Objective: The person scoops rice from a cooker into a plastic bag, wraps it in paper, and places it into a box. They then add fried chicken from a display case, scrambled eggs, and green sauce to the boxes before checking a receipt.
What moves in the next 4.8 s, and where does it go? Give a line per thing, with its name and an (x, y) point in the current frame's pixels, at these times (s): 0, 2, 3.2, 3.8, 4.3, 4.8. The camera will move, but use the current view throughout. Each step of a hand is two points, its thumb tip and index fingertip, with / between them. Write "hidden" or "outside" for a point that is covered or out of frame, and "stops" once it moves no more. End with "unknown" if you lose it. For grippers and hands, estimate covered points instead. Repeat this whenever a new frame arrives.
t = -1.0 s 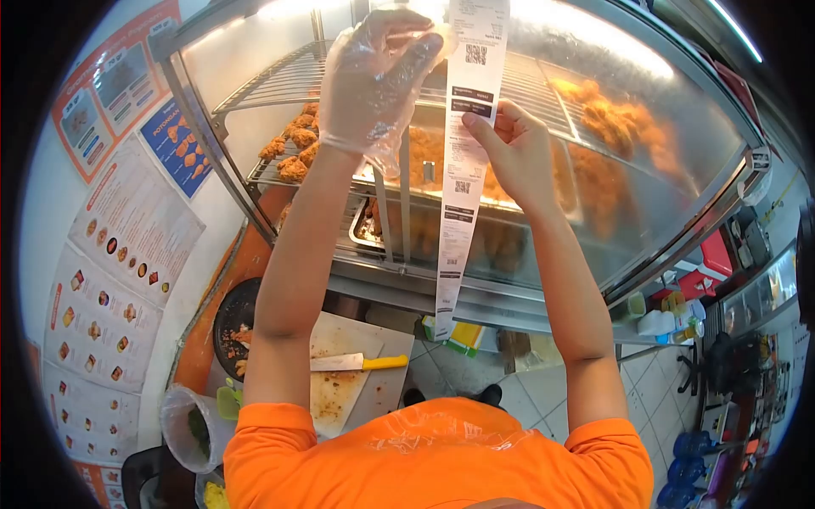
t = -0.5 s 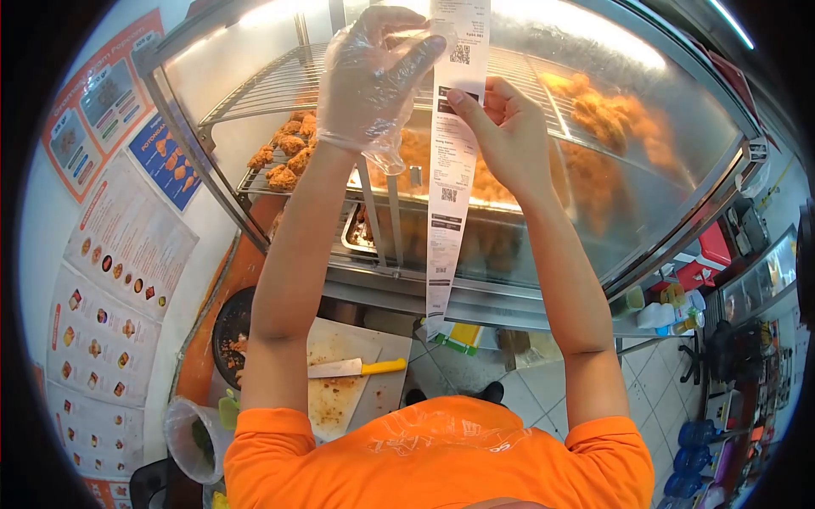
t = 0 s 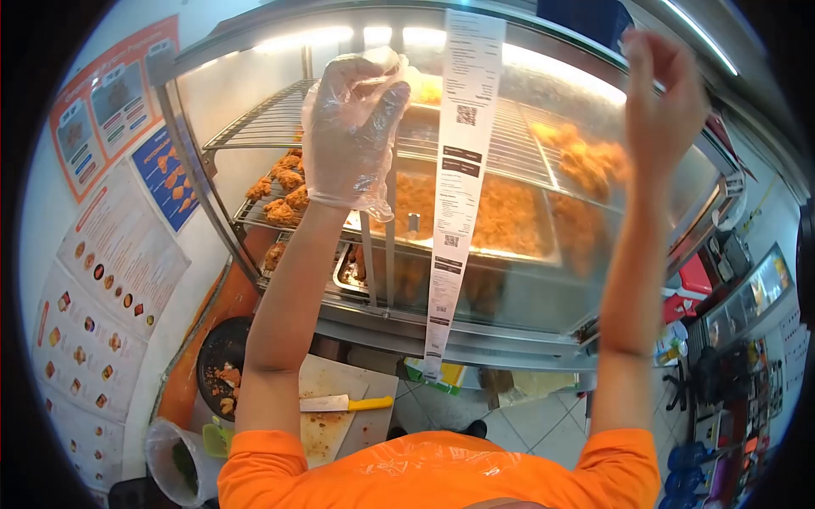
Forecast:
white paper takeaway box: hidden hidden (671, 339) (634, 363) (512, 454) (355, 497)
gray cooler lid: hidden (662, 252) (712, 244) (660, 288) stops
left hand: (410, 88)/(386, 70) (647, 130)/(700, 137) (664, 332)/(658, 323) (646, 374)/(633, 373) (509, 484)/(498, 482) outside
right hand: (635, 39)/(634, 33) (715, 220)/(714, 217) (701, 211)/(690, 211) (625, 263)/(622, 251) (653, 250)/(649, 239) (473, 488)/(443, 471)

